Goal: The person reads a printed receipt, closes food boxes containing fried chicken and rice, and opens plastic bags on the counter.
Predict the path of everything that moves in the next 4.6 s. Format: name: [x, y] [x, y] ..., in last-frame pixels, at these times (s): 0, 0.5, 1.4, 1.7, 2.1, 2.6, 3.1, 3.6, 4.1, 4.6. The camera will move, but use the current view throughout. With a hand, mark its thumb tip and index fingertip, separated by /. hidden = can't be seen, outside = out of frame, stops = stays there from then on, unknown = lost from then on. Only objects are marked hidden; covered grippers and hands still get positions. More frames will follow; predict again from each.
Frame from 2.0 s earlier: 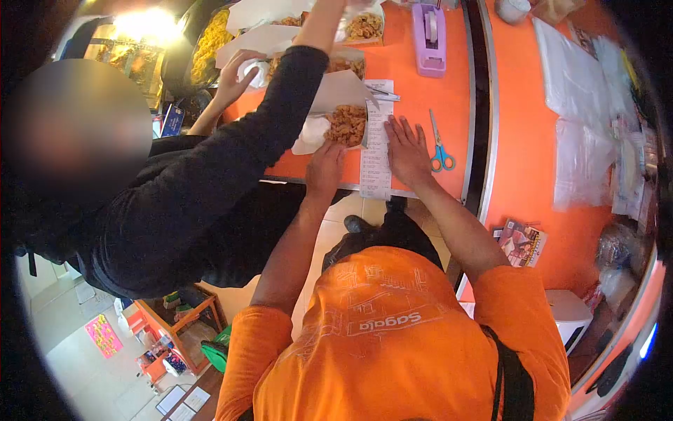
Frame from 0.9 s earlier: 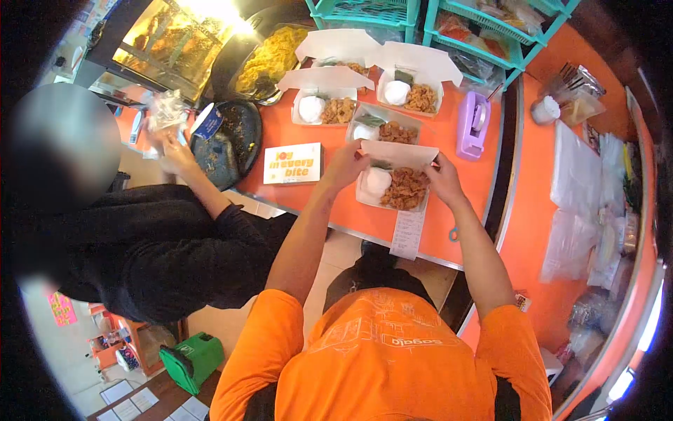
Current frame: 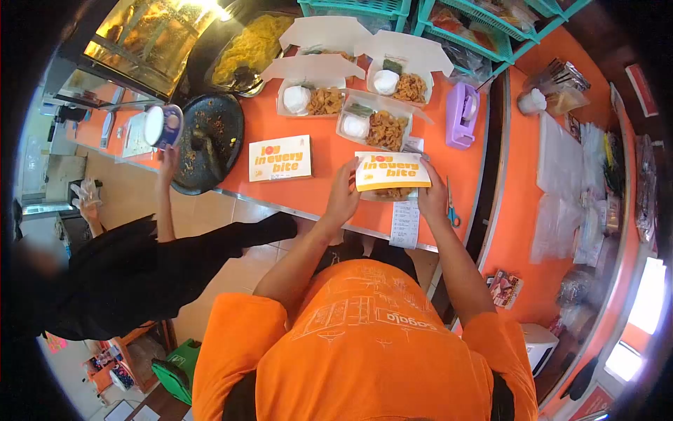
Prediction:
left hand: [363, 181]/[359, 158] [359, 173]/[361, 156] [365, 186]/[367, 161] [365, 186]/[367, 161] [367, 187]/[366, 161] [361, 197]/[367, 162] [375, 205]/[385, 159] [382, 205]/[389, 161] [385, 204]/[389, 158] [378, 211]/[394, 162]
right hand: [423, 178]/[423, 158] [423, 177]/[422, 160] [423, 180]/[423, 162] [423, 179]/[425, 165] [421, 176]/[427, 163] [413, 194]/[418, 166] [420, 184]/[424, 162] [422, 183]/[427, 164] [424, 186]/[428, 165] [412, 204]/[413, 175]

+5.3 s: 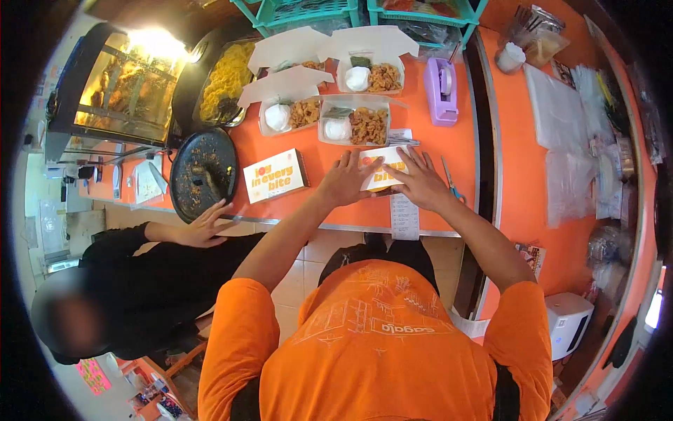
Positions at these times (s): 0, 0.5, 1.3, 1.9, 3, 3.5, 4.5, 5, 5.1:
white printed meal box: [354, 123] [354, 123] [354, 123] [361, 126] [380, 127] stops
left hand: [371, 194]/[381, 156] [369, 198]/[379, 167] [333, 182]/[316, 167] [340, 139]/[327, 134] [351, 92]/[347, 91] [349, 98]/[348, 89] [380, 201]/[382, 193] [373, 210]/[375, 191] [371, 216]/[368, 196]
right hand: [397, 186]/[386, 164] [405, 189]/[387, 175] [402, 192]/[392, 183] [390, 125]/[397, 126] [399, 83]/[399, 82] [400, 81]/[396, 74] [435, 113]/[435, 103] [420, 224]/[416, 211] [420, 225]/[417, 213]

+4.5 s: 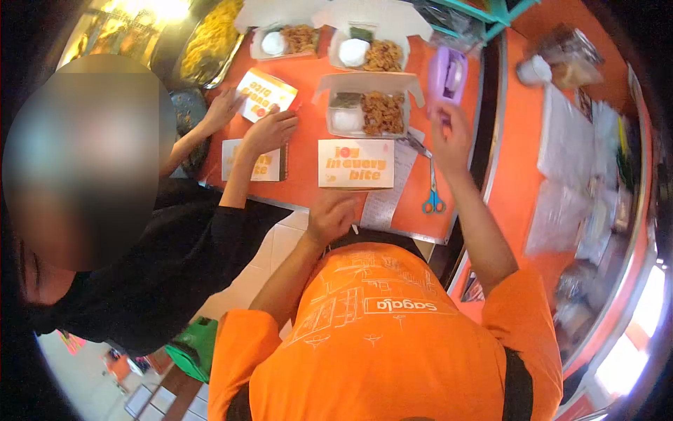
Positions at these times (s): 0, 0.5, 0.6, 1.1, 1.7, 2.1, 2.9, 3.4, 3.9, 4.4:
left hand: [349, 199]/[352, 194] [342, 204]/[347, 185] [339, 210]/[339, 190] [269, 295]/[267, 289] [275, 305]/[273, 297] [271, 307]/[270, 300] [274, 299]/[274, 293] [312, 249]/[315, 241] [327, 98]/[334, 80] [341, 105]/[333, 83]
right hand: [432, 115]/[435, 103] [390, 224]/[389, 210] [390, 225]/[389, 213] unknown

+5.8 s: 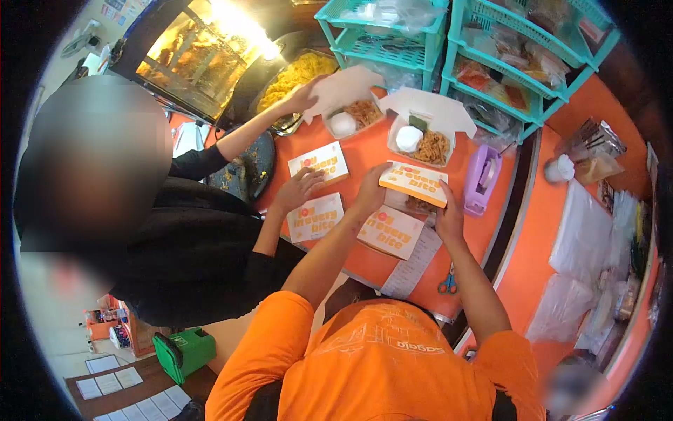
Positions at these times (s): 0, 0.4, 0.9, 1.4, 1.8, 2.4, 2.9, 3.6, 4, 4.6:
white printed meal box: [412, 187] [416, 190] [422, 184] [423, 185] [425, 182] [420, 185] stops
left hand: [387, 178]/[388, 161] [395, 198]/[393, 168] [409, 204]/[420, 172] [408, 209]/[421, 174] [408, 204]/[422, 175] [389, 104]/[386, 89] [403, 108]/[404, 99] [404, 90]/[405, 88] [407, 93]/[404, 92] [402, 144]/[401, 116]
right hand: [441, 203]/[443, 179] [432, 211]/[445, 180] [432, 204]/[429, 175] [431, 205]/[423, 184] [437, 200]/[428, 182] [455, 112]/[463, 100] [443, 112]/[444, 108] [454, 101]/[452, 95] [450, 100]/[449, 96] [449, 145]/[448, 122]

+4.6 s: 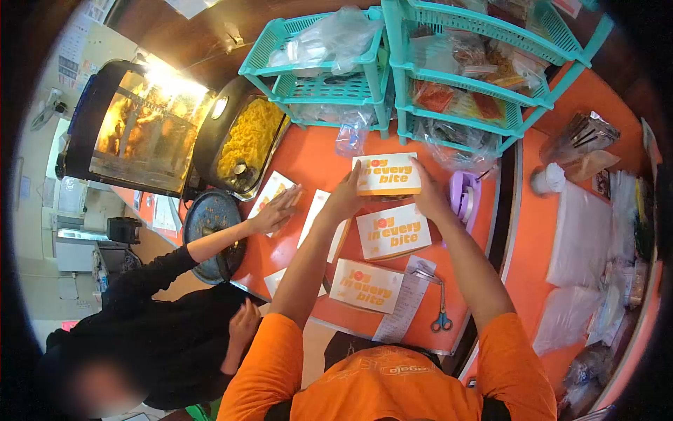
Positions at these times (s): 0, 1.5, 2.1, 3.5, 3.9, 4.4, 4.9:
white printed meal box: [386, 175] [388, 175] [391, 172] [390, 168] [343, 159] [341, 166] [341, 166]
left hand: [365, 192]/[359, 160] [367, 192]/[354, 160] [377, 197]/[376, 161] [369, 192]/[376, 161] [327, 183]/[332, 157] [391, 336]/[403, 331] [388, 302]/[405, 279]
right hand: [418, 181]/[413, 155] [413, 180]/[409, 155] [405, 190]/[394, 167] [407, 186]/[400, 178] [360, 187]/[350, 176] [399, 328]/[404, 317] [396, 319]/[409, 300]

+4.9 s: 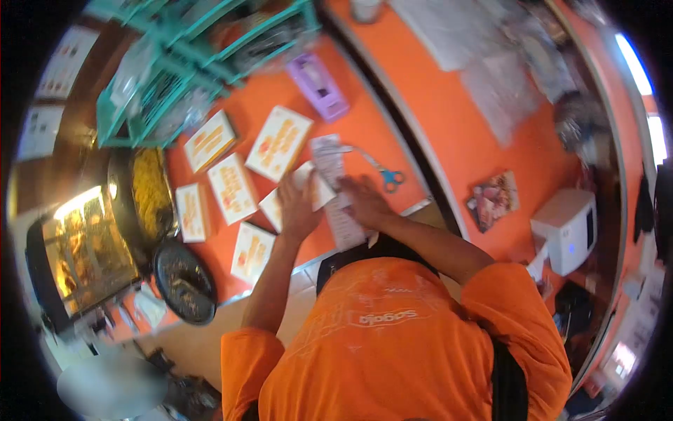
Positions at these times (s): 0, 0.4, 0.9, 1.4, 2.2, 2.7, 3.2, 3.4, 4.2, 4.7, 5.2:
clear plastic bag: [447, 25] [447, 25] [451, 27] [450, 20] [510, 60] [401, 35] [363, 92] [390, 133] [342, 114] [347, 139] [352, 127]
left hand: [322, 199]/[312, 166] [338, 203]/[322, 169] [368, 172]/[367, 153] [397, 125]/[399, 114] [458, 40]/outside outside [268, 80]/[259, 79] [349, 100]/[342, 95] [237, 27]/[234, 36] [211, 81]/[204, 86] [257, 95]/[230, 79]
right hand: [346, 208]/[341, 184] [377, 150]/[373, 132] [475, 47]/[470, 40] [485, 18]/[483, 17] outside [508, 65]/[441, 33] [467, 52]/[454, 46] [403, 123]/[400, 98] [457, 89]/[392, 115] [452, 111]/[404, 128] [439, 82]/[422, 89]

